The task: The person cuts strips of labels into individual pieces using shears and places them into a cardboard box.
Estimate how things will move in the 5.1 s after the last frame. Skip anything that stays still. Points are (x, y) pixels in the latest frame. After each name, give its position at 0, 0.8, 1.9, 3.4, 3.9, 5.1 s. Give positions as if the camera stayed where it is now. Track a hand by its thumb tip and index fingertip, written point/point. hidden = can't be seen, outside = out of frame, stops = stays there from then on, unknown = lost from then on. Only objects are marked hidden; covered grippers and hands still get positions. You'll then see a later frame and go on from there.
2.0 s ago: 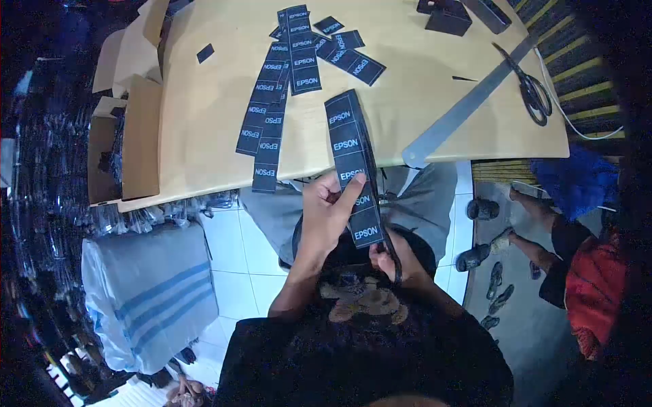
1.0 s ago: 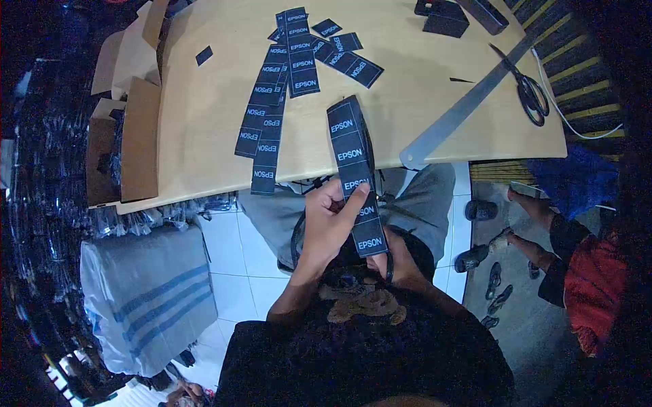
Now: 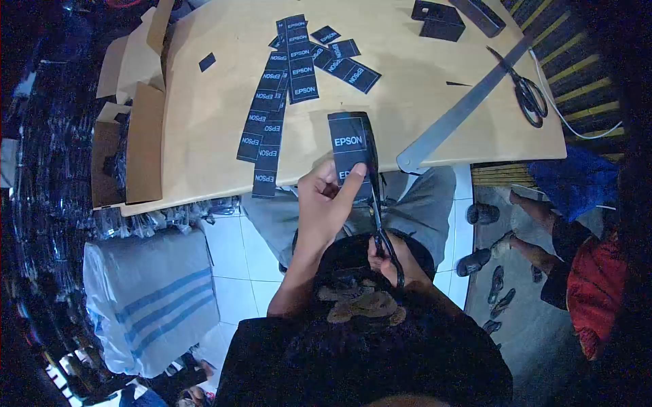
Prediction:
large black shears: (376, 201) (373, 204) (376, 203) (396, 191) (432, 214) (411, 189)
black EPSON label strip: (351, 163) (351, 163) (357, 168) (337, 178) (303, 172) (328, 169)
left hand: (360, 169)/(361, 168) (362, 173)/(363, 172) (367, 184)/(369, 184) (341, 175)/(330, 161) (312, 206)/(303, 148) (325, 202)/(338, 139)
right hand: (372, 260)/(374, 256) (367, 260)/(370, 251) (367, 250)/(368, 246) (381, 253)/(395, 239) (468, 295)/(465, 242) (450, 241)/(469, 218)

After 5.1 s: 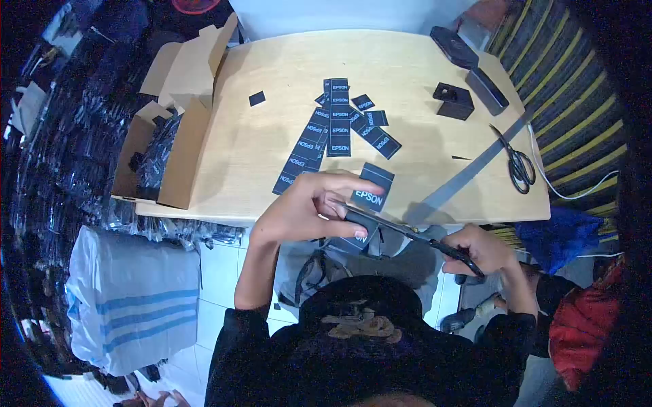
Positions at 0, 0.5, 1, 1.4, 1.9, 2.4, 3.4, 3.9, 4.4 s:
large black shears: (416, 236) (412, 228) (386, 154) (398, 144) (428, 229) (418, 233) (414, 229) (416, 214) (346, 151)
black EPSON label strip: (365, 212) (258, 190) (359, 189) (367, 191) (342, 182) (356, 215) (363, 202) (270, 192) (322, 178)
left hand: (359, 235)/(375, 192) (272, 165)/(261, 116) (361, 189)/(332, 120) (366, 207)/(363, 183) (344, 210)/(348, 163) (357, 235)/(374, 191) (357, 231)/(375, 187) (273, 172)/(264, 132) (325, 193)/(301, 121)
right hand: (442, 275)/(457, 261) (433, 269)/(446, 259) (363, 223)/(370, 200) (378, 216)/(388, 195) (456, 299)/(448, 258) (456, 296)/(448, 264) (446, 279)/(451, 261) (426, 263)/(438, 256) (334, 215)/(337, 198)

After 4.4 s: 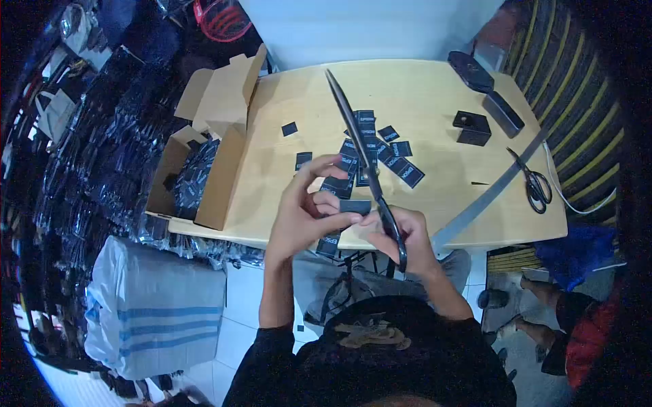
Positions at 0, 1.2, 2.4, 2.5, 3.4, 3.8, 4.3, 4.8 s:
large black shears: (374, 183) (436, 248) (416, 245) (420, 245) (393, 173) (428, 228) (434, 258) (429, 255)
black EPSON label strip: (354, 208) (345, 217) (355, 229) (339, 231) (377, 216) (349, 198) (379, 220) (386, 227)
single black EPSON label: hidden hidden hidden (354, 193) (304, 147) stops
left hand: (356, 220)/(335, 156) (352, 228)/(349, 187) (361, 244)/(373, 200) (350, 228)/(356, 190) (377, 239)/(373, 202) (352, 219)/(347, 182) (369, 247)/(383, 207) (378, 255)/(393, 215)
right hand: (363, 240)/(366, 225) (458, 305)/(450, 269) (443, 283)/(452, 271) (443, 281)/(451, 269) (384, 227)/(396, 231) (436, 291)/(430, 256) (455, 311)/(452, 281) (457, 306)/(457, 283)

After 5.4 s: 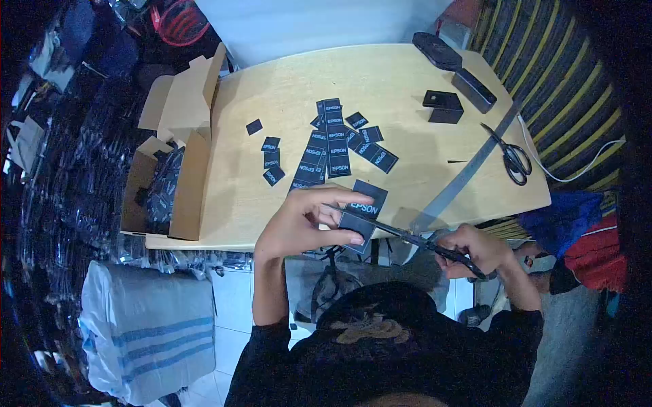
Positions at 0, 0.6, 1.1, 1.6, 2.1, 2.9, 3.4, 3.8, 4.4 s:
large black shears: (414, 240) (408, 230) (387, 223) (352, 197) (360, 152) (424, 231) (421, 234) (414, 236) (412, 229)
black EPSON label strip: (361, 217) (272, 171) stops
black EPSON label strip: (317, 170) (317, 170) (303, 186) (309, 187) (349, 185) (328, 193) (345, 219) (353, 222) (334, 222)
single black EPSON label: hidden (269, 160) (249, 158) stops
left hand: (358, 239)/(367, 200) (286, 177)/(273, 158) (310, 190)/(303, 179) (302, 173)/(299, 166) (347, 231)/(338, 201) (346, 218)/(342, 173) (357, 234)/(353, 183) (361, 235)/(364, 188) (350, 231)/(349, 175)
right hand: (443, 281)/(446, 265) (433, 268)/(443, 260) (396, 268)/(402, 258) (355, 235)/(357, 231) (353, 197)/(350, 196) (458, 291)/(448, 257) (460, 290)/(448, 257) (451, 280)/(451, 258) (440, 266)/(450, 252)

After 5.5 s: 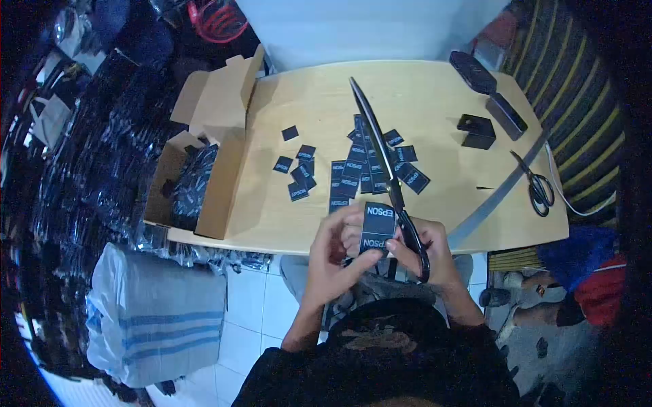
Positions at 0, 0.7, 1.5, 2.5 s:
large black shears: (394, 191) (453, 256) (454, 264) (453, 263)
black EPSON label strip: (377, 229) (395, 225) (408, 237) (408, 238)
left hand: (380, 252)/(348, 200) (388, 248)/(402, 205) (396, 262)/(414, 224) (398, 265)/(416, 226)
right hand: (389, 245)/(397, 245) (476, 318)/(473, 280) (476, 310)/(479, 288) (481, 311)/(480, 291)

